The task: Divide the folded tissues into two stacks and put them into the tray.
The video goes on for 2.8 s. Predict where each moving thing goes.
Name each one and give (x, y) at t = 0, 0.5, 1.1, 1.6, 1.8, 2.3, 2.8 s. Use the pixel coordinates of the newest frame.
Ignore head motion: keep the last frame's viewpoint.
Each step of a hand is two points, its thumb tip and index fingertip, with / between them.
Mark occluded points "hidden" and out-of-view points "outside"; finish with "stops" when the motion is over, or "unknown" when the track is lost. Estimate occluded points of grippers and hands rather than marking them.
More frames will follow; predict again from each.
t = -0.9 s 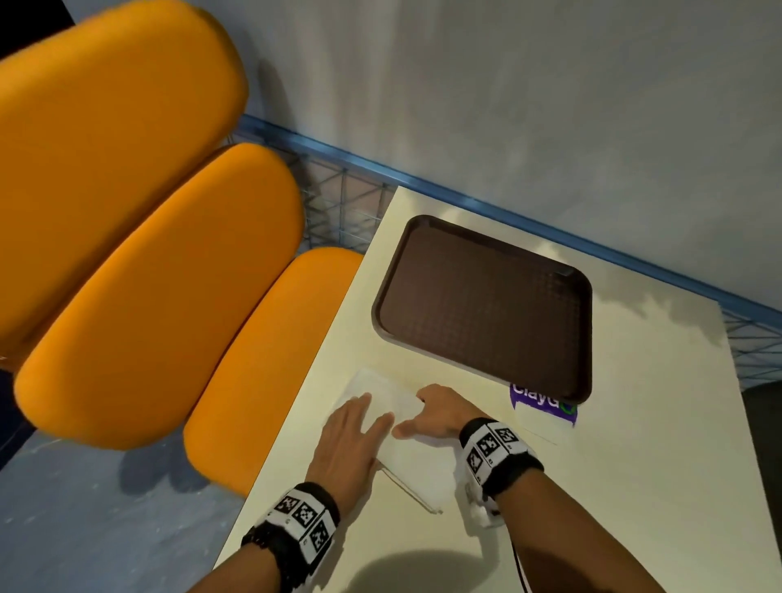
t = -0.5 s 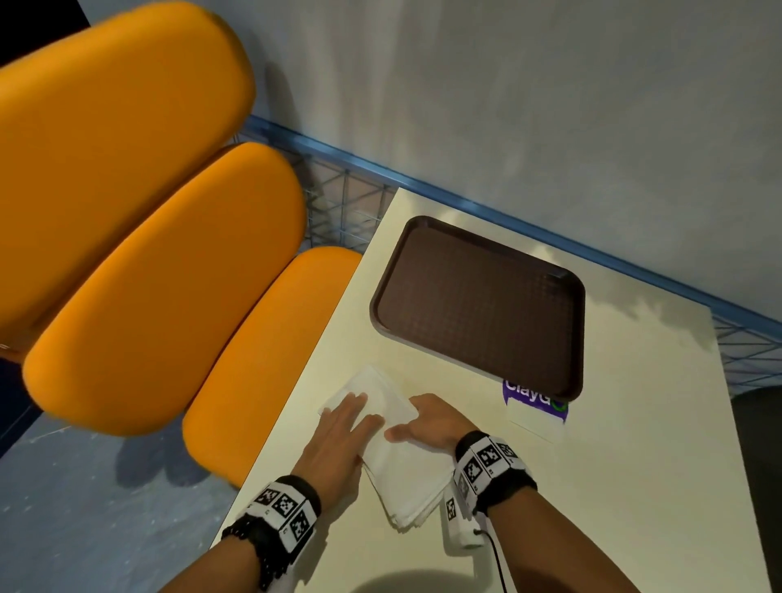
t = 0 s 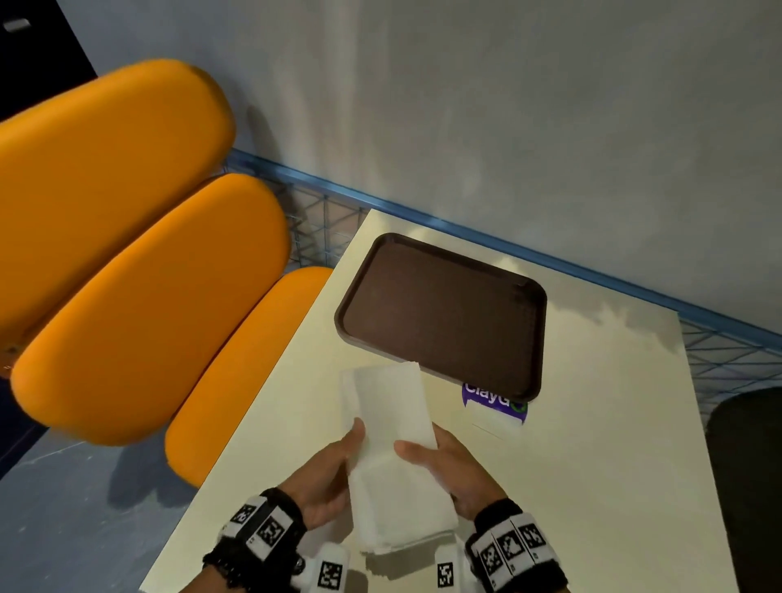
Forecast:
stack of white folded tissues: (396, 457) (433, 474) (404, 446) (380, 402) (379, 395) (396, 392) (404, 368)
left hand: (365, 419)/(393, 435) (438, 468)/(433, 451) (342, 393)/(399, 401) (381, 382)/(374, 382) (378, 378)/(368, 379) (405, 369)/(387, 373) (413, 337)/(400, 327)
right hand: (391, 447)/(392, 432) (434, 455)/(448, 438) (403, 429)/(411, 407) (500, 342)/(499, 331) (501, 343)/(507, 340) (462, 336)/(514, 327) (419, 326)/(411, 342)

